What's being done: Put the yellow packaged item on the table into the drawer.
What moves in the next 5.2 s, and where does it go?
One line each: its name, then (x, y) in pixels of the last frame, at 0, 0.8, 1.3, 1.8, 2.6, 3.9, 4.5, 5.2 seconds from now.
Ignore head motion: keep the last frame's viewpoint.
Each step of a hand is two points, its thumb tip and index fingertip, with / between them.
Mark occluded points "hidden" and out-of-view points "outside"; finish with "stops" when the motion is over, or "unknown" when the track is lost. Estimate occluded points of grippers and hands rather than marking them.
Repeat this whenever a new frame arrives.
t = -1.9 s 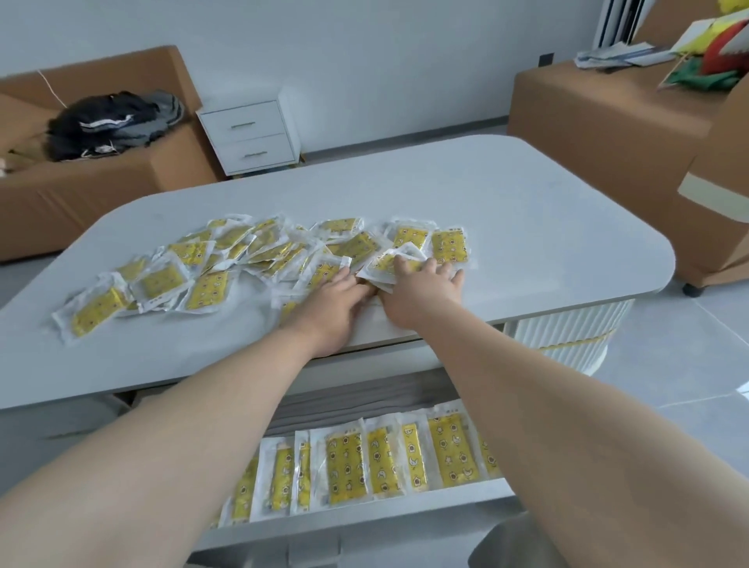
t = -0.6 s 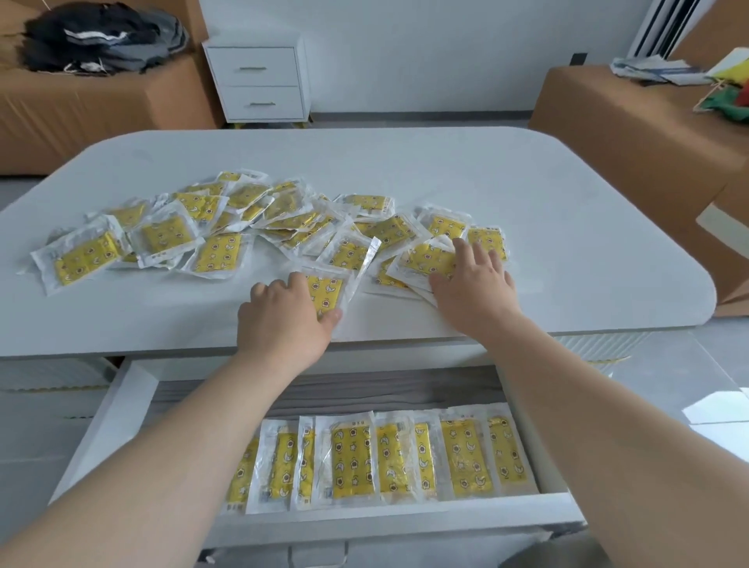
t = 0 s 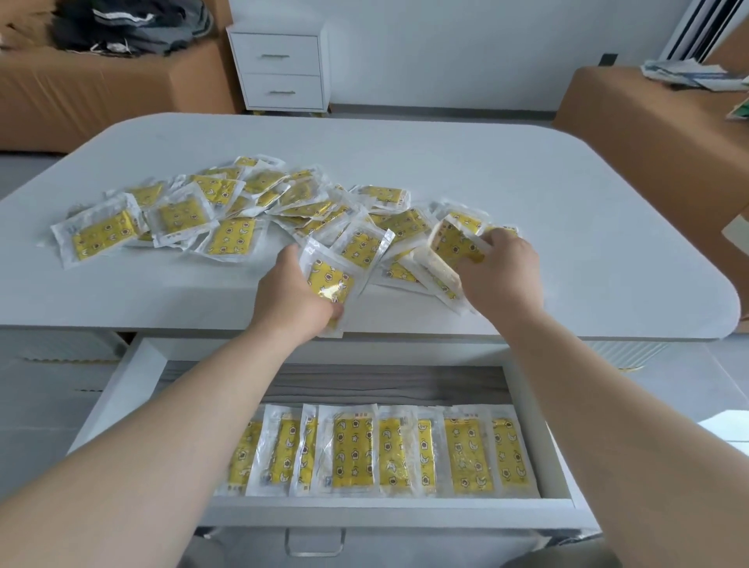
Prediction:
yellow packet in clear wrapper: (329, 282) (292, 334) (262, 396) (267, 435) (279, 459) stops
yellow packet in clear wrapper: (456, 245) (357, 422) (315, 453) (321, 464) stops
yellow packet in clear wrapper: (360, 247) (360, 247) (360, 247) (360, 247) (360, 247) (344, 289) (323, 298) (229, 445)
yellow packet in clear wrapper: hidden (449, 270) (449, 270) (449, 270) (449, 270) (448, 267) (373, 319) (320, 411)
left hand: (346, 304)/(300, 244) (302, 329)/(292, 313) (269, 390)/(265, 381) (275, 436)/(263, 419) (354, 381)/(319, 384) (356, 307)/(320, 292) (337, 328)/(310, 291) (226, 459)/(218, 443)
right hand: (473, 262)/(474, 254) (364, 408)/(367, 386) (324, 433)/(315, 398) (323, 418)/(327, 383) (386, 329)/(391, 330) (447, 277)/(454, 272) (377, 315)/(380, 297) (331, 397)/(331, 373)

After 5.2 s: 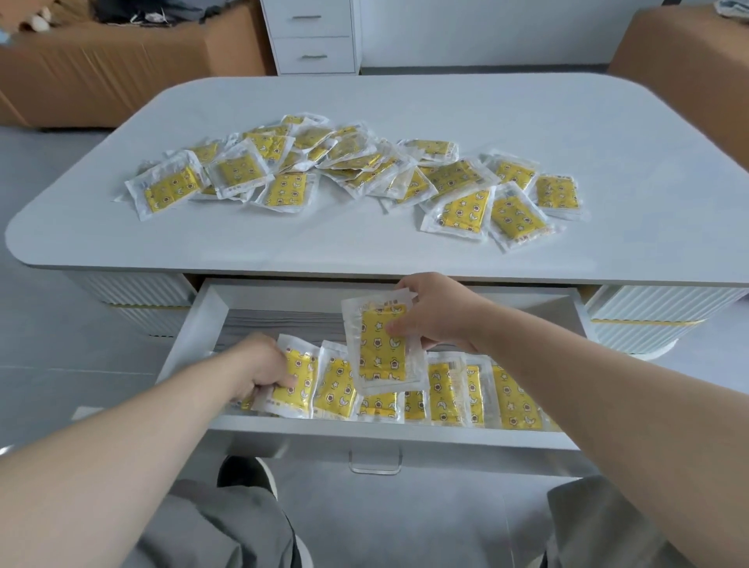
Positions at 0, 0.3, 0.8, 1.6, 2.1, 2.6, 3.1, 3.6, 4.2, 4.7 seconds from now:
yellow packet in clear wrapper: (383, 342) (382, 345) (357, 347) (265, 384) (262, 393) stops
yellow packet in clear wrapper: (465, 210) (465, 210) (465, 210) (465, 210) (465, 210) (468, 210) (448, 243) (443, 244) (278, 352) (232, 381)
yellow packet in clear wrapper: (516, 217) (516, 217) (516, 217) (516, 217) (516, 217) (518, 214) (488, 247) (483, 248) (396, 315) (381, 327)
left hand: (291, 390)/(283, 376) (301, 385)/(281, 377) (342, 336)/(340, 310) (273, 372)/(252, 352) (366, 310)/(338, 319) (427, 246)/(434, 227) (448, 259)/(420, 247) (433, 276)/(419, 197) (277, 351)/(279, 336) (238, 377)/(227, 353)
right hand: (390, 332)/(389, 312) (388, 335)/(385, 310) (375, 337)/(371, 318) (371, 333)/(372, 332) (392, 275)/(400, 278) (449, 249)/(457, 231) (488, 250)/(509, 231) (475, 261)/(481, 237) (399, 315)/(399, 298) (389, 326)/(385, 306)

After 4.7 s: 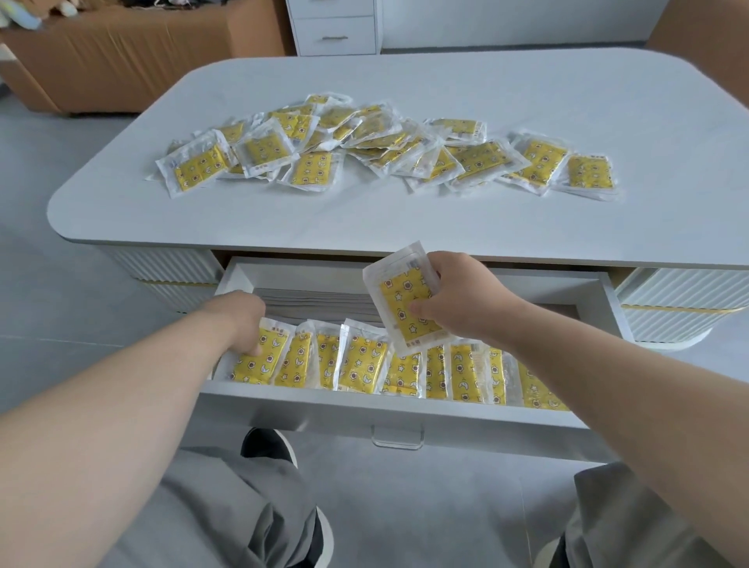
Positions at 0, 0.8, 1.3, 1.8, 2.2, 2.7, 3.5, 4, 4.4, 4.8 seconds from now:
yellow packet in clear wrapper: (260, 354) (256, 357) (245, 360) stops
yellow packet in clear wrapper: (408, 302) (405, 299) (328, 331) (277, 359) (269, 365) stops
yellow packet in clear wrapper: (481, 159) (481, 159) (481, 159) (481, 159) (481, 159) (481, 159) (460, 218) (443, 241) (432, 236) (371, 273)
yellow packet in clear wrapper: (540, 162) (540, 162) (540, 162) (540, 162) (540, 162) (540, 162) (516, 193) (490, 213) (484, 213) (463, 210)
left hand: (265, 351)/(254, 328) (258, 350)/(275, 318) (329, 326)/(324, 309) (282, 354)/(261, 322) (377, 288)/(350, 297) (491, 213)/(473, 177) (447, 236)/(436, 231) (448, 243)/(412, 231) (435, 241)/(406, 224) (381, 277)/(381, 268)
right hand: (415, 303)/(411, 284) (415, 294)/(410, 284) (368, 320)/(366, 309) (390, 299)/(383, 298) (424, 225)/(432, 245) (523, 194)/(552, 166) (492, 236)/(511, 245) (505, 218)/(514, 216) (471, 230)/(507, 224) (470, 214)/(481, 201)

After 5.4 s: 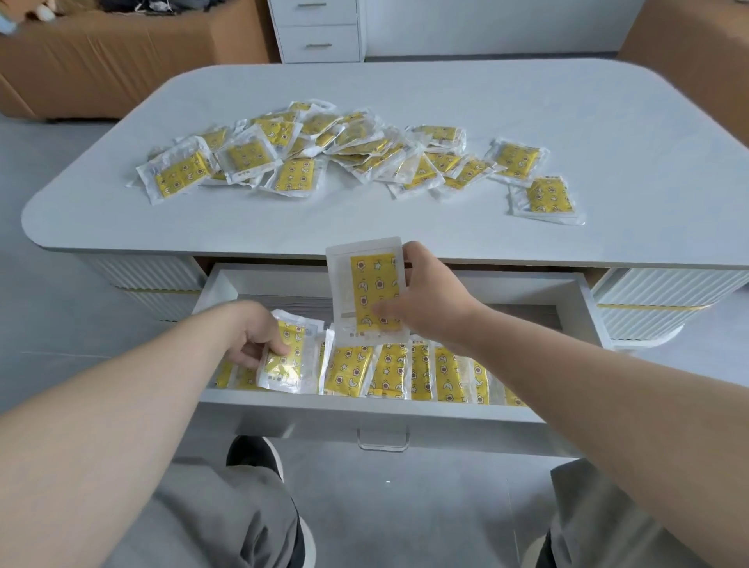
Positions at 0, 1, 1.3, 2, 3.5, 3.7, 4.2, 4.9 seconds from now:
yellow packet in clear wrapper: (286, 353) (273, 369) (273, 369) (273, 369) hidden hidden hidden hidden
yellow packet in clear wrapper: (373, 292) (316, 350) (315, 359) stops
yellow packet in clear wrapper: (183, 172) (183, 172) (183, 172) (183, 172) (396, 223) (415, 225) (415, 213) (414, 213)
yellow packet in clear wrapper: (248, 156) (248, 156) (248, 156) (248, 156) (397, 166) (415, 165) stops
heap of yellow packets: (338, 137) (338, 137) (338, 137) (338, 137) (417, 149) (431, 149) (425, 142) (425, 142)
left hand: (283, 365)/(277, 358) (314, 354)/(301, 336) (313, 358)/(292, 322) (244, 153)/(221, 163) (409, 168)/(375, 158) (425, 164)/(392, 158) (400, 208)/(385, 186) (420, 234)/(386, 182)
right hand: (372, 308)/(383, 264) (368, 334)/(377, 310) (371, 336)/(371, 311) (273, 216)/(290, 182) (401, 230)/(417, 175) (421, 237)/(440, 178) (447, 212)/(481, 170) (465, 216)/(507, 210)

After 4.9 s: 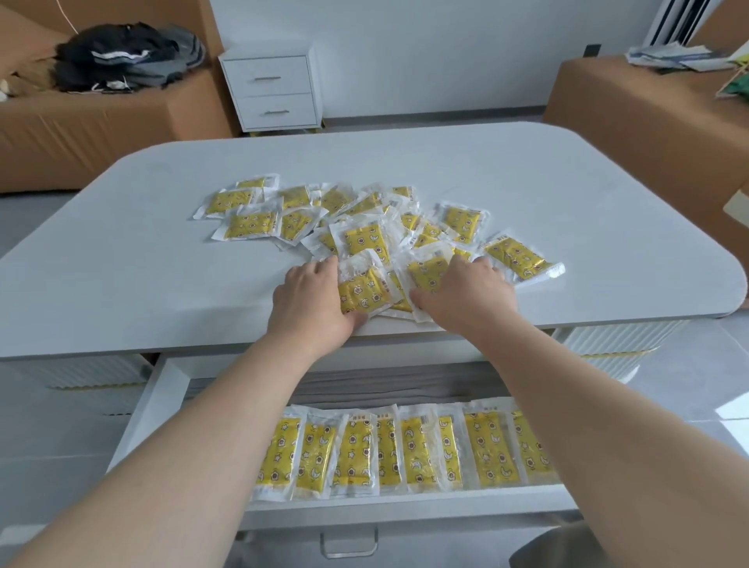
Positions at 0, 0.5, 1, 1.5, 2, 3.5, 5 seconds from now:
yellow packet in clear wrapper: (363, 290) (356, 286) (343, 333) (313, 421) (301, 447) (304, 475) (304, 475)
yellow packet in clear wrapper: (429, 272) (447, 270) (422, 304) (386, 365) (383, 404) (351, 472) (351, 472)
left hand: (370, 311)/(333, 261) (363, 310)/(329, 269) (352, 323)/(333, 318) (317, 416)/(296, 397) (308, 443)/(274, 418) (347, 392)/(311, 413) (345, 302)/(327, 276)
right hand: (413, 289)/(454, 278) (433, 287)/(463, 255) (414, 326)/(421, 300) (381, 388)/(386, 359) (386, 408)/(380, 388) (352, 426)/(378, 379) (411, 307)/(422, 283)

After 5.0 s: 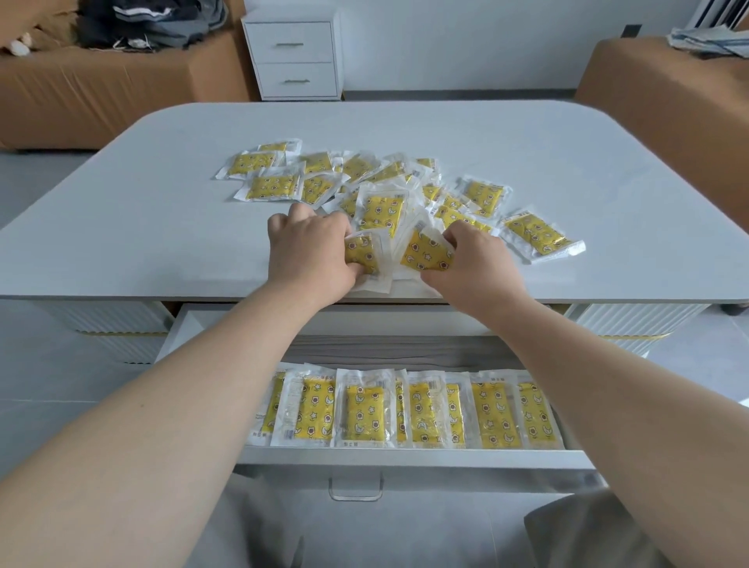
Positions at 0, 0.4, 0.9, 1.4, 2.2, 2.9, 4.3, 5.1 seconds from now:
yellow packet in clear wrapper: (363, 254) (364, 272) (372, 375) (404, 404) (399, 409) stops
yellow packet in clear wrapper: (426, 252) (435, 253) (451, 316) (466, 369) (446, 408) (446, 416) stops
yellow packet in clear wrapper: (380, 212) (380, 212) (380, 212) (380, 212) (380, 212) (380, 212) (369, 259) (423, 301)
yellow packet in clear wrapper: hidden hidden (406, 249) (406, 249) (406, 249) (406, 249) (433, 249) (490, 376)
left hand: (365, 264)/(348, 237) (382, 280)/(357, 275) (385, 371)/(379, 361) (419, 396)/(384, 372) (399, 407)/(351, 410) (415, 385)/(374, 393) (367, 268)/(343, 250) (413, 295)/(396, 277)
right hand: (430, 272)/(442, 249) (418, 269)/(441, 251) (444, 315)/(448, 301) (460, 371)/(462, 357) (444, 415)/(455, 405) (441, 383)/(475, 399) (471, 227)/(465, 231) (484, 357)/(478, 332)

